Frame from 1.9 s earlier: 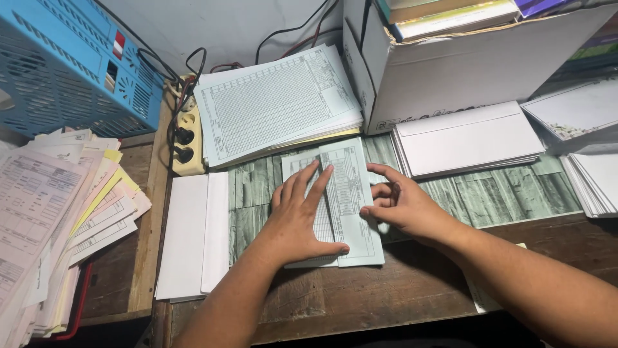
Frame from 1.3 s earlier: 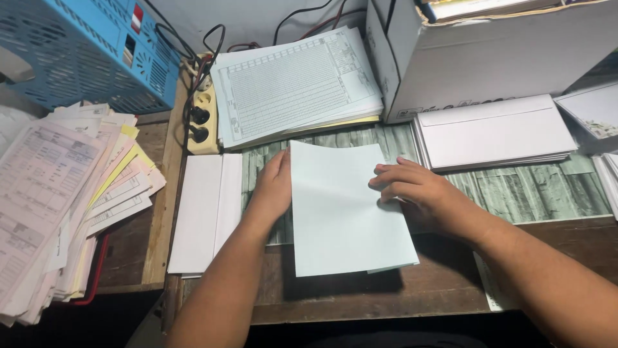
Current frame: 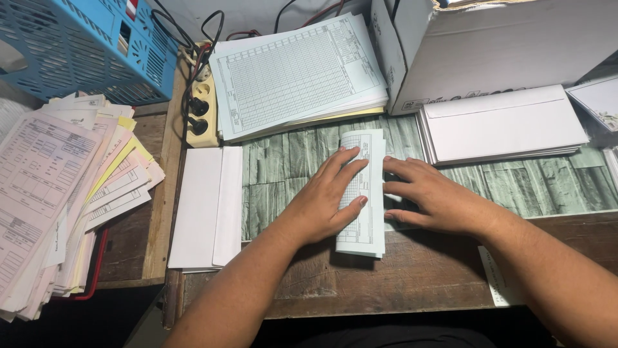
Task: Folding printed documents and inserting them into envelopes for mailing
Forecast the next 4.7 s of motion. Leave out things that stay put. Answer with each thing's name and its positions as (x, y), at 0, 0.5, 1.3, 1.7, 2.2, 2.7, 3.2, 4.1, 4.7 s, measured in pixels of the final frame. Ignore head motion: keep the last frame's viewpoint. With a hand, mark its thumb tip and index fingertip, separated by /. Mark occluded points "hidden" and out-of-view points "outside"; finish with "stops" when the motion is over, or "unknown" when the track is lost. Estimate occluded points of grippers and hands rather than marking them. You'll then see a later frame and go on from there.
left hand: (364, 199)/(367, 164) (376, 216)/(374, 163) (375, 221)/(374, 170) (375, 223)/(373, 170) (356, 227)/(353, 160) (357, 233)/(351, 161) (363, 233)/(352, 162) (361, 240)/(350, 159) (363, 261)/(349, 153)
right hand: (385, 215)/(379, 196) (407, 183)/(395, 158) (388, 189)/(380, 161) (380, 201)/(375, 165) (379, 210)/(375, 167) (381, 207)/(374, 168) (383, 204)/(371, 169) (378, 225)/(373, 172) (375, 224)/(358, 185)

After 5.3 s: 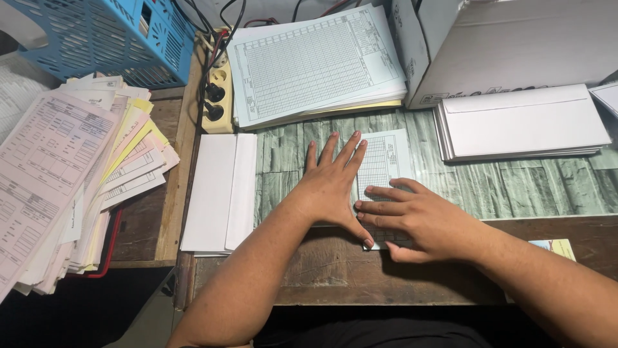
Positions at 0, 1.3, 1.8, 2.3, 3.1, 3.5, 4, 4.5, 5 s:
left hand: (378, 249)/(364, 142) (354, 144)/(354, 131) (355, 139)/(351, 129) (365, 170)/(370, 154) (370, 190)/(372, 170) (367, 190)/(371, 163) (358, 179)/(366, 145) (374, 194)/(370, 144) (368, 204)/(367, 144)
right hand: (386, 244)/(360, 220) (396, 260)/(360, 230) (399, 315)/(366, 304) (417, 173)/(412, 153) (400, 185)/(390, 167) (389, 192)/(384, 165) (380, 204)/(375, 172) stops

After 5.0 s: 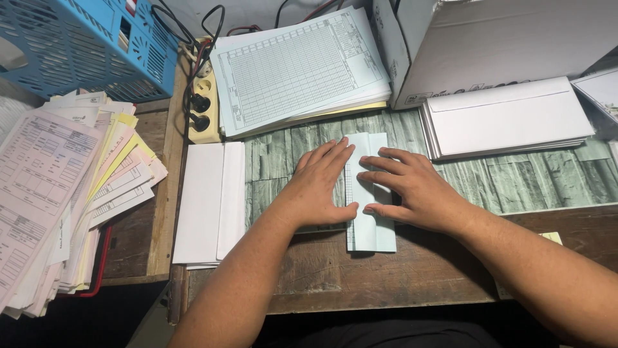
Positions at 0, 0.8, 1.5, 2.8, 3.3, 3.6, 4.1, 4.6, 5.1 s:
left hand: (357, 209)/(353, 149) (344, 205)/(346, 148) (346, 204)/(347, 153) (369, 241)/(350, 147) (363, 242)/(349, 144) (363, 243)/(350, 143) (363, 242)/(349, 143) (367, 236)/(350, 141) (364, 187)/(348, 140)
right hand: (365, 211)/(360, 178) (363, 209)/(359, 176) (364, 211)/(360, 178) (362, 218)/(358, 162) (403, 312)/(369, 251) (368, 209)/(359, 163) (377, 271)/(362, 210) (496, 165)/(481, 127) (514, 146)/(507, 137)

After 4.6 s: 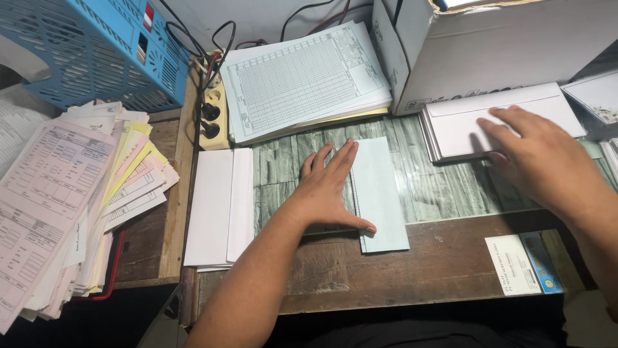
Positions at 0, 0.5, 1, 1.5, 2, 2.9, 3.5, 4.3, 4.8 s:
light blue printed form: (379, 194) (378, 193) (380, 195) (380, 195) (380, 195) (380, 195) (380, 195) (386, 187) (391, 178)
white envelope: (503, 120) (502, 115) (372, 154) (370, 190) (365, 160) (368, 169) (372, 162) (332, 161) (335, 161)
left hand: (374, 232)/(355, 143) (370, 186)/(354, 142) (359, 177)/(364, 164) (381, 194)/(372, 187) (339, 150)/(330, 126) (383, 206)/(331, 120) (366, 196)/(337, 117) (331, 180)/(312, 112) (334, 179)/(311, 113)
right hand: (494, 164)/(478, 128) (510, 145)/(503, 138) (377, 200)/(374, 177) (384, 203)/(374, 163) (391, 179)/(385, 166) (377, 186)/(376, 182) (383, 175)/(380, 169) (388, 203)/(362, 189) (397, 197)/(367, 166)

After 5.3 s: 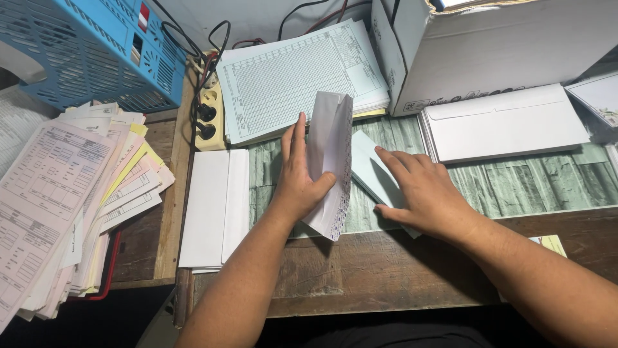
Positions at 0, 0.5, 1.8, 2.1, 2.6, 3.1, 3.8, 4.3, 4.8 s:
light blue printed form: (386, 181) (381, 172) (369, 176) (373, 192) (377, 191) (393, 163) (391, 132) (388, 136) (376, 143)
white envelope: (328, 164) (329, 166) (344, 182) (356, 183) (361, 193) (341, 182) (328, 161) (321, 161) (318, 160)
left hand: (328, 182)/(301, 116) (327, 180)/(298, 115) (351, 175)/(309, 120) (367, 186)/(318, 120) (371, 201)/(343, 124) (352, 189)/(327, 128) (348, 180)/(324, 126) (347, 173)/(341, 133) (352, 178)/(351, 139)
right hand: (382, 210)/(379, 151) (394, 197)/(386, 148) (398, 183)/(378, 158) (370, 207)/(367, 163) (390, 171)/(374, 155) (402, 156)/(400, 141) (404, 158)/(408, 145) (394, 152)/(394, 138) (385, 162)/(385, 150)

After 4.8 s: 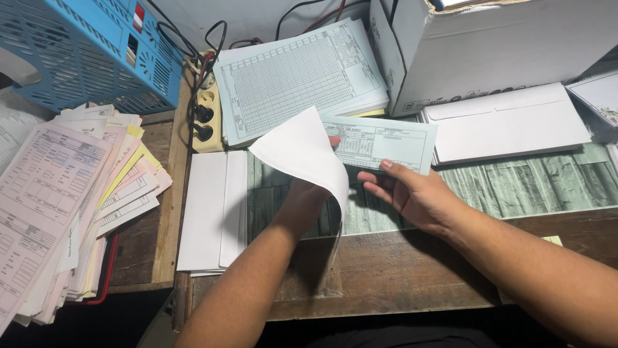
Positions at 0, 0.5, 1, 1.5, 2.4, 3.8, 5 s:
light blue printed form: (372, 146) (370, 184) (391, 158) (393, 153) (381, 172) (380, 180) (371, 174)
white envelope: (314, 164) (321, 188) (331, 177) (323, 171) (324, 170) (330, 171) (357, 173)
left hand: (348, 182)/(346, 142) (345, 199)/(343, 158) (342, 183)/(297, 121) (337, 174)/(286, 122) (341, 174)/(287, 123) (351, 181)/(285, 122) (324, 166)/(313, 134)
right hand: (382, 165)/(381, 153) (407, 156)/(376, 146) (394, 170)/(401, 114) (380, 188)/(391, 136) (371, 200)/(365, 156) (375, 191)/(366, 156) (393, 178)/(394, 133)

